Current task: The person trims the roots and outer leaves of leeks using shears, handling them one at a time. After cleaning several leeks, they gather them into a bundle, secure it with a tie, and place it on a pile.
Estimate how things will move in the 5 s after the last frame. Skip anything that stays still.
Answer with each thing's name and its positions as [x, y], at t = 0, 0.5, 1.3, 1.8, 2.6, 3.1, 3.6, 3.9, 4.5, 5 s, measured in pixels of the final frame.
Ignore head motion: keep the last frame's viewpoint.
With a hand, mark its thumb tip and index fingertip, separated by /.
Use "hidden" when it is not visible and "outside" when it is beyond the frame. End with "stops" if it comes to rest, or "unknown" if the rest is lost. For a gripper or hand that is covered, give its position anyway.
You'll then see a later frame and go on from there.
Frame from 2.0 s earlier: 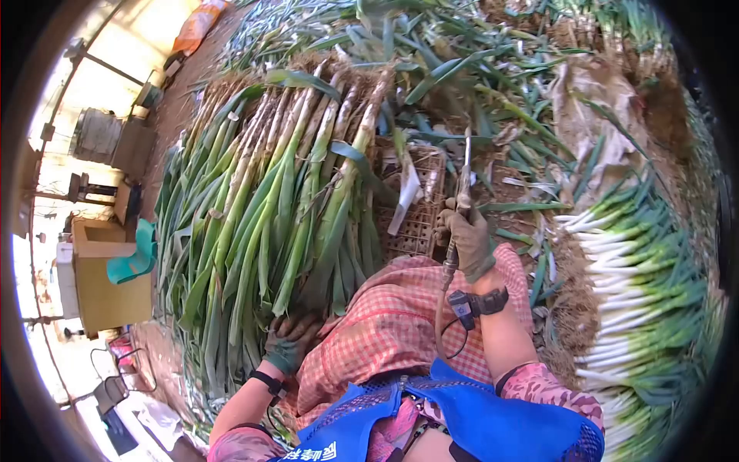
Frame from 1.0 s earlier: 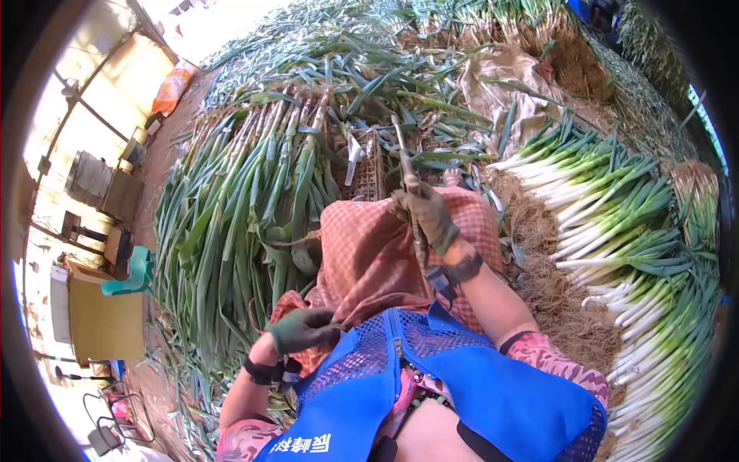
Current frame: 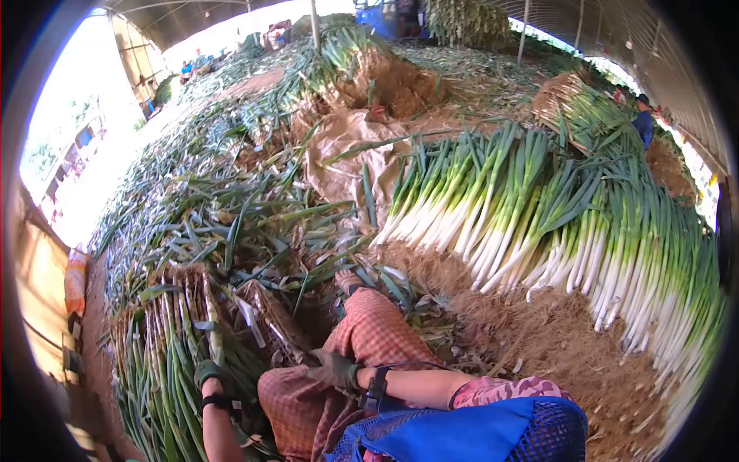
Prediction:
metal air nozzle tool with hose: [303, 353] [301, 349] [303, 372] [304, 387] [305, 386] [269, 337] [307, 391] [310, 392] [281, 352] [273, 348]
thick leek: [218, 360] [222, 358] [253, 372] [266, 374] [263, 377] [268, 376] [265, 379] [268, 383] [270, 380] [270, 374]
left hand: [228, 370]/[218, 368] [235, 366]/[217, 361] [262, 373]/[252, 378] [268, 373]/[267, 379] [268, 377]/[274, 384] [278, 379]/[269, 386] [272, 378]/[272, 374] [271, 382]/[265, 380] [262, 380]/[260, 383] [280, 377]/[263, 374]
right hand: [303, 371]/[305, 362] [304, 363]/[303, 363] [314, 388]/[311, 387] [316, 402]/[314, 396] [319, 402]/[317, 398] [270, 351]/[274, 347] [326, 408]/[324, 402] [328, 409]/[328, 403] [288, 370]/[295, 363] [278, 363]/[288, 356]

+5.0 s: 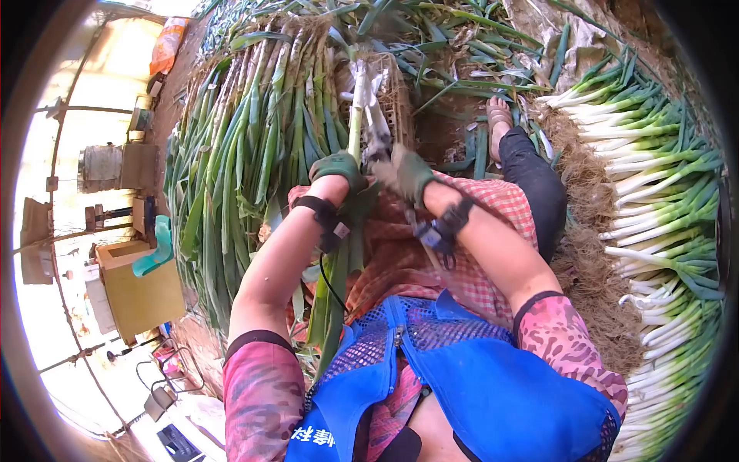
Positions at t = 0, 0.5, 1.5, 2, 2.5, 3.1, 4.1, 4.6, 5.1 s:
metal air nozzle tool with hose: [376, 144] [377, 150] [374, 165] [382, 176] [386, 173] [395, 216] [373, 166] [370, 122] [357, 155]
thick leek: [353, 173] [356, 188] [357, 202] [363, 202] stops
slender leek: hidden hidden hidden [229, 147] [294, 161] [335, 185] [335, 187] [336, 181] [336, 221]
left hand: [364, 182]/[344, 168] [372, 188]/[347, 190] [356, 206]/[342, 205] [245, 142]/[231, 139] [306, 153]/[295, 158] [348, 184]/[341, 187] [342, 190]/[336, 190] [340, 187]/[332, 193] [339, 233]/[327, 235]
right hand: [372, 167]/[389, 162] [378, 174]/[396, 162] [366, 179]/[379, 181] [373, 194]/[396, 181] [375, 189]/[391, 187] [401, 263]/[394, 231] [364, 199]/[385, 194] [358, 150]/[375, 149] [357, 180]/[373, 184]

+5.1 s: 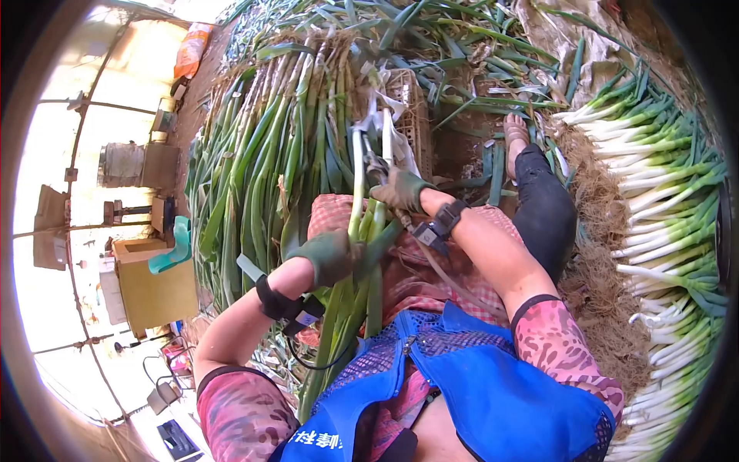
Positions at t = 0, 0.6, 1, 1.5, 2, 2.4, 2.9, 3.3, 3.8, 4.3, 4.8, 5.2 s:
metal air nozzle tool with hose: [376, 169] [388, 192] [390, 197] [399, 235] [382, 232] [381, 180] [378, 186] [384, 211] [383, 208] [389, 139] [381, 139] [390, 170]
slender leek: [353, 231] [371, 204] stops
long green and white leek: hidden [263, 157] [305, 200] [330, 170] [339, 185] [341, 188] [340, 187] [341, 187] [342, 188] [351, 190] [346, 210] [364, 196]
left hand: [356, 243]/[345, 245] [273, 156]/[260, 153] [320, 213]/[309, 208] [339, 172]/[333, 173] [344, 190]/[349, 184] [345, 191]/[348, 181] [349, 191]/[351, 182] [348, 192]/[351, 183] [352, 195]/[346, 186] [358, 201]/[342, 194] [347, 228]/[344, 202] [328, 231]/[322, 234]
right hand: [375, 193]/[391, 198] [390, 229]/[398, 210] [388, 231]/[392, 214] [405, 271]/[404, 254] [386, 269]/[394, 245] [374, 213]/[391, 211] [373, 216]/[388, 213] [378, 241]/[383, 233] [377, 239]/[379, 223] [375, 169]/[389, 170] [375, 161]/[388, 156] [377, 192]/[385, 198]

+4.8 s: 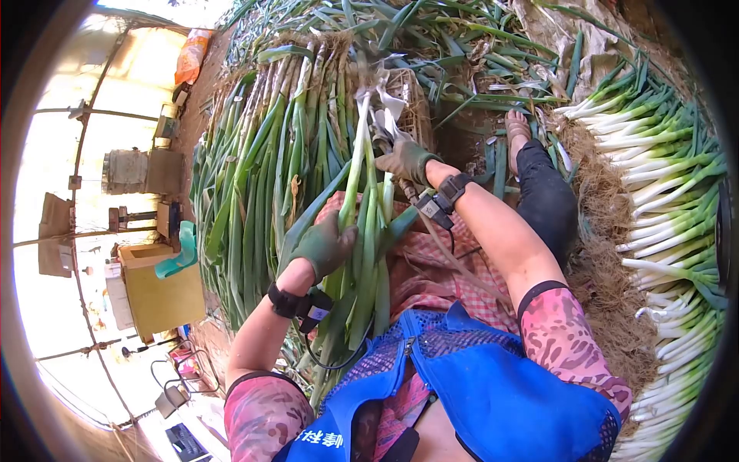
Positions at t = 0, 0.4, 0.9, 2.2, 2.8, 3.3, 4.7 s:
metal air nozzle tool with hose: [382, 139] [392, 170] [411, 183] [422, 187] [396, 212] [394, 182] [405, 229]
long green and white leek: [348, 210] [366, 196] [366, 196] hidden hidden hidden hidden
long green and white leek: hidden hidden [291, 135] [346, 158] [352, 169] [363, 193] [364, 188]
left hand: [350, 228]/[347, 203] [331, 231]/[325, 234] [299, 146]/[284, 140] [363, 174]/[358, 169] [338, 168]/[328, 163] [375, 204]/[359, 203] [346, 204]/[346, 198]
right hand: [376, 161]/[389, 156] [379, 192]/[387, 197] [403, 208]/[421, 199] [408, 210]/[405, 202] [398, 249]/[401, 240] [393, 213]/[393, 204] [408, 266]/[415, 244]

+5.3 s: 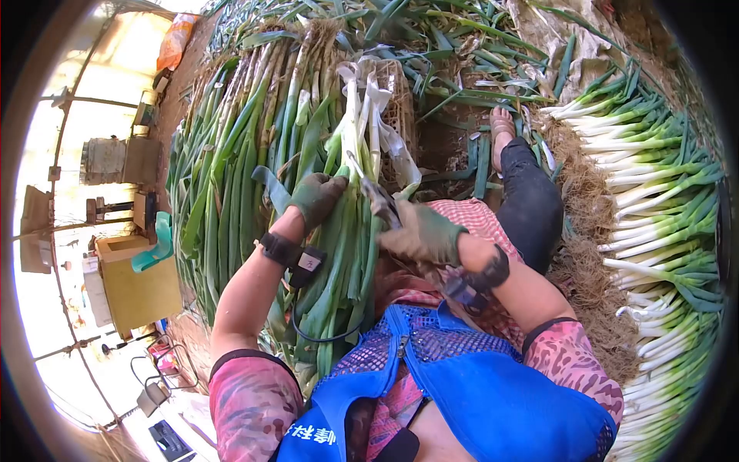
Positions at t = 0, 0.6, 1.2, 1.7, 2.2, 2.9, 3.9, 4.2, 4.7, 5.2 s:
metal air nozzle tool with hose: [379, 201] [363, 131] [393, 180] [393, 176] [411, 161] [392, 155] [381, 177] [372, 200] [357, 134] [359, 122]
long green and white leek: [344, 179] [349, 189] [373, 187] [373, 187] [373, 187] [373, 187] hidden hidden hidden hidden
large broad-leaved leek: hidden [287, 132] [288, 134] [285, 149] [276, 137] hidden [338, 176] [332, 168] [332, 174] [312, 171]
left hand: [343, 179]/[337, 188] [354, 192]/[346, 197] [293, 142]/[279, 139] [287, 153]/[283, 155] [287, 137]/[285, 133] [39, 325]/[39, 309] [351, 174]/[330, 154] [342, 173]/[331, 156] [345, 176]/[344, 167] [320, 168]/[332, 167]
right hand: [380, 232]/[398, 221] [360, 158]/[374, 166] [384, 205]/[406, 191] [385, 204]/[396, 193] [398, 201]/[398, 170] [387, 176]/[389, 173] [377, 211]/[394, 204] [382, 238]/[393, 220] [346, 154]/[371, 166] [351, 144]/[366, 157]

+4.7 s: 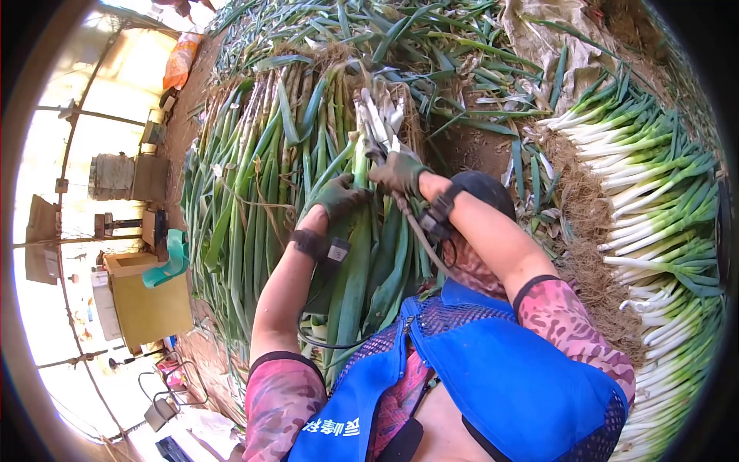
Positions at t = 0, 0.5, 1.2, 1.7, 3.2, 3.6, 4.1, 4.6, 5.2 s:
metal air nozzle tool with hose: [378, 155] [379, 143] [381, 162] [382, 166] [387, 210] [396, 182] [375, 138] stops
leafy green and white leek: hidden hidden hidden [271, 170] [333, 203] [353, 189] [356, 177] [362, 184] [365, 191]
left hand: [368, 192]/[366, 185] [347, 185]/[357, 185] [310, 185]/[305, 177] [278, 173]/[274, 169] [340, 216]/[344, 218] [348, 187]/[352, 189] [356, 173]/[352, 177] [368, 187]/[356, 198] [370, 195]/[357, 206]
right hand: [369, 173]/[390, 183] [373, 164]/[387, 175] [386, 189]/[387, 185] [375, 184]/[384, 181] [408, 256]/[402, 234] [395, 209]/[406, 206] [368, 157]/[386, 168] [370, 157]/[379, 157] [362, 155]/[382, 159]

